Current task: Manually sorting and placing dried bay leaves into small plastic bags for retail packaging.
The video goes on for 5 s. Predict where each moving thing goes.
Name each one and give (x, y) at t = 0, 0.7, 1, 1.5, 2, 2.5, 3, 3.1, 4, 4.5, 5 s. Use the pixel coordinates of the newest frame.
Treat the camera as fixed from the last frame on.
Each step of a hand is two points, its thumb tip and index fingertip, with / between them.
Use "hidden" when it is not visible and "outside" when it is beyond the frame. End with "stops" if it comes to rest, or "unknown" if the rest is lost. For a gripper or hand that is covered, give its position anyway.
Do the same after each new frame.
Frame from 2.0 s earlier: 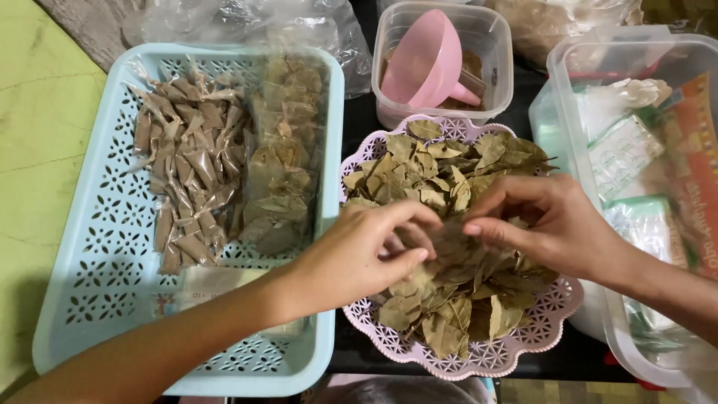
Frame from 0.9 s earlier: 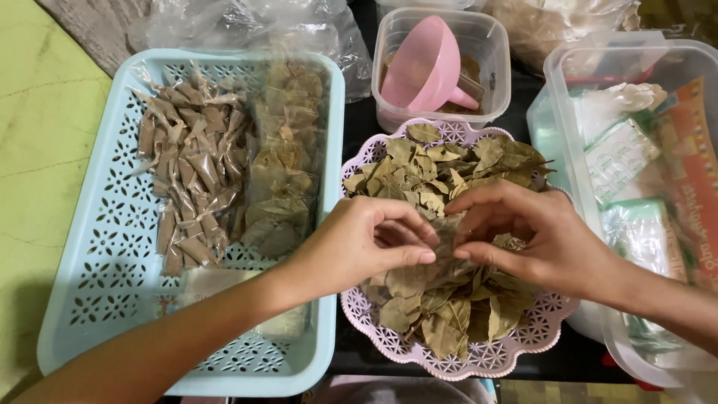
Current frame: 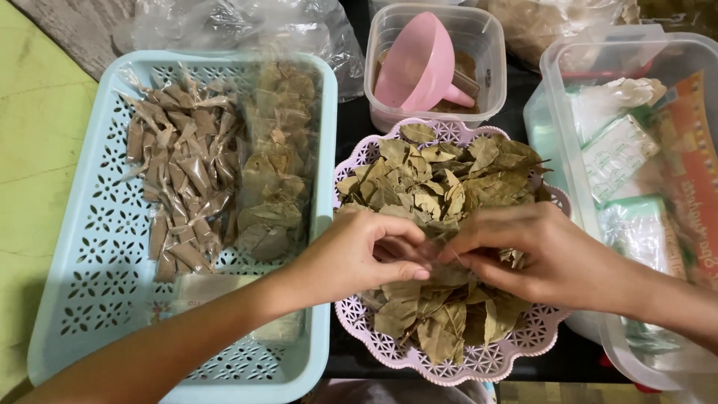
small clear plastic bag: (435, 256) (433, 257) (433, 255) (433, 254) (432, 252) (431, 252) (430, 251) (430, 252) (412, 260) (410, 259) (417, 257)
large broad bay leaf: hidden hidden hidden hidden hidden (504, 217) (508, 179) (500, 186) (423, 255) (398, 276) (402, 275)
left hand: (428, 278)/(433, 263) (425, 275)/(429, 258) (420, 270)/(428, 255) (420, 271)/(429, 247) (421, 268)/(426, 251) (419, 270)/(427, 248) (421, 264)/(423, 241) (420, 264)/(422, 244) (419, 251)/(422, 233) (419, 254)/(424, 236) (423, 257)/(424, 236)
right hand: (461, 267)/(438, 261) (492, 191)/(473, 170) (499, 217)/(468, 194) (536, 241)/(499, 197) (507, 225)/(488, 216) (512, 205)/(491, 184) (543, 175)/(557, 116) (530, 191)/(549, 129) (473, 239)/(466, 225) (460, 256)/(435, 245) (508, 213)/(492, 201)

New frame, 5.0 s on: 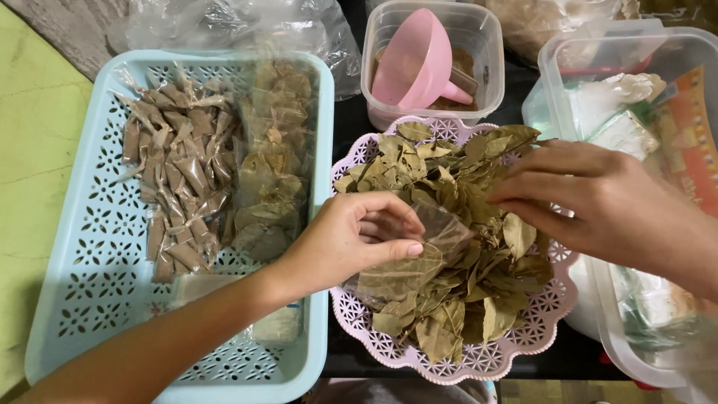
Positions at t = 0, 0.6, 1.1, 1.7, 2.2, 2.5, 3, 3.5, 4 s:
oval dried bay leaf: hidden hidden (495, 198) (484, 186) (483, 186) (488, 186) (488, 196) (492, 199) (485, 208)
right hand: (507, 208)/(490, 196) (525, 248)/(498, 224) (505, 208)/(489, 190) (497, 216)/(474, 175) (500, 202)/(503, 106) (501, 205)/(495, 136) (503, 205)/(513, 153) (513, 204)/(541, 166) (502, 214)/(523, 172)

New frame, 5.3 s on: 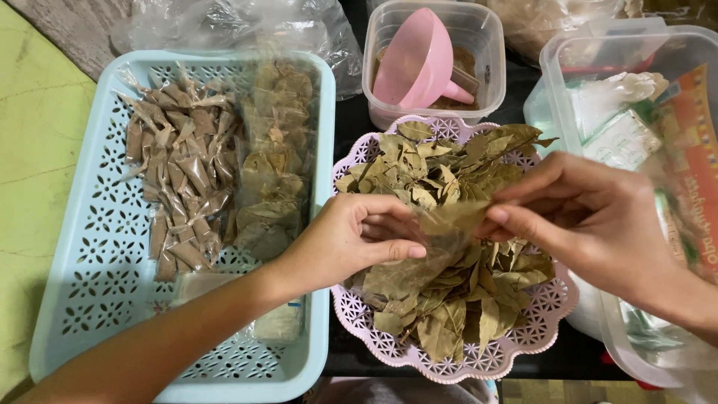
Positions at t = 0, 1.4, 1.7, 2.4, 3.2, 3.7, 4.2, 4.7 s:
oval dried bay leaf: (451, 220) (411, 264) hidden hidden hidden hidden hidden hidden
small dried bay leaf: hidden hidden (477, 199) (443, 236) hidden hidden hidden hidden
left hand: (422, 258)/(432, 225) (418, 241)/(423, 229) (419, 249)/(421, 232) stops
right hand: (500, 221)/(502, 213) (486, 251)/(479, 240) (500, 202)/(482, 187) (477, 233)/(458, 218) (496, 181)/(473, 174) (497, 181)/(480, 154) (518, 189)/(503, 160) (514, 174)/(508, 163)

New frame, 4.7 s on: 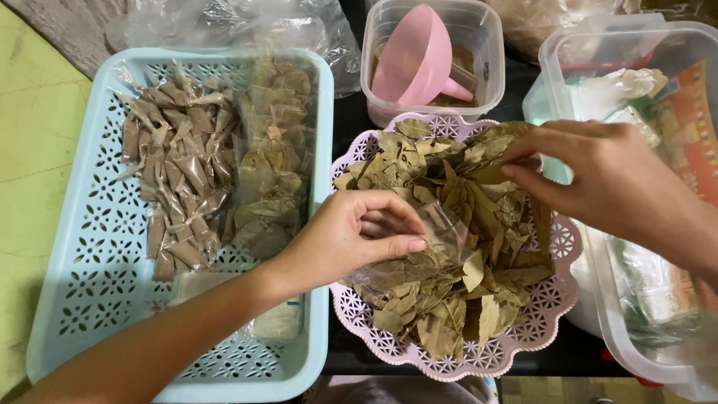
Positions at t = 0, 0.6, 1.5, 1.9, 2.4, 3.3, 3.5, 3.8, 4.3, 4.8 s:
long dried bay leaf: (497, 173) (518, 177) (448, 217) (424, 239) hidden hidden hidden hidden hidden hidden
pale rounded bay leaf: hidden hidden hidden hidden hidden (492, 174) (498, 181) (509, 226) (494, 233) (504, 187)
right hand: (513, 171)/(507, 160) (536, 170)/(541, 129) (479, 237)/(490, 204) (459, 245)/(446, 229) (485, 212)/(453, 205) (508, 181)/(484, 144) (511, 181)/(488, 154) (503, 215)/(488, 196) (487, 223)/(456, 172) (518, 189)/(495, 134)

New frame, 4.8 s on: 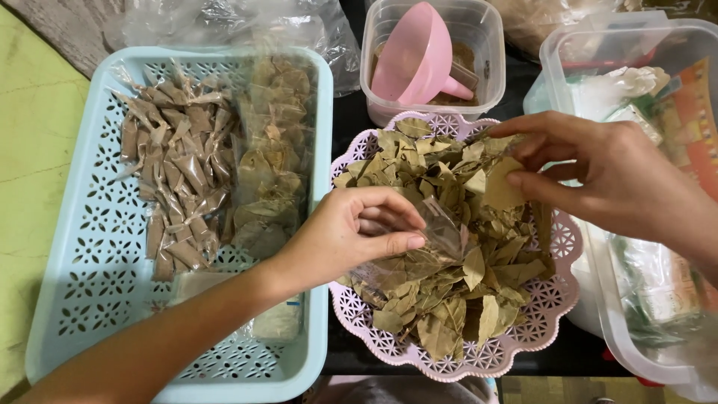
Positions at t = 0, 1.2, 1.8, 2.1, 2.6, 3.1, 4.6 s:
pale rounded bay leaf: (504, 185) (464, 210) (449, 211) (431, 229) (435, 228) (417, 241) (405, 238)
left hand: (420, 246)/(424, 229) (420, 247)/(425, 224) (423, 248)/(435, 221) (421, 255)/(435, 219) (422, 250)/(433, 215) (424, 257)/(435, 224) (425, 251)/(432, 224)
right hand: (517, 188)/(494, 132) (490, 205)/(484, 187) (478, 217)/(492, 200) (456, 242)/(466, 212) (472, 230)/(476, 212) (447, 255)/(443, 237) (515, 191)/(491, 174)

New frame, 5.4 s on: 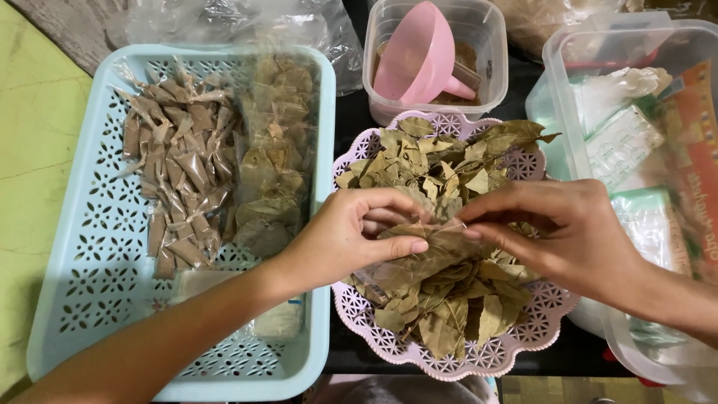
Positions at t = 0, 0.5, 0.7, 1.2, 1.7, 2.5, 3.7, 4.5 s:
small clear plastic bag: (417, 251) (417, 251) (419, 248) (419, 248) (413, 248) (447, 230) (277, 230) (274, 201)
left hand: (424, 251)/(432, 221) (424, 251)/(431, 225) (424, 249)/(427, 220) (422, 244)/(426, 215) (421, 247)/(426, 214) (426, 231)/(432, 207) (256, 245)/(262, 208) (262, 293)/(279, 234)
right hand: (474, 234)/(464, 215) (465, 235)/(439, 221) (488, 219)/(443, 207) (491, 221)/(453, 209) (459, 258)/(450, 232) (494, 212)/(505, 170) (485, 217)/(460, 213) (471, 231)/(448, 224)

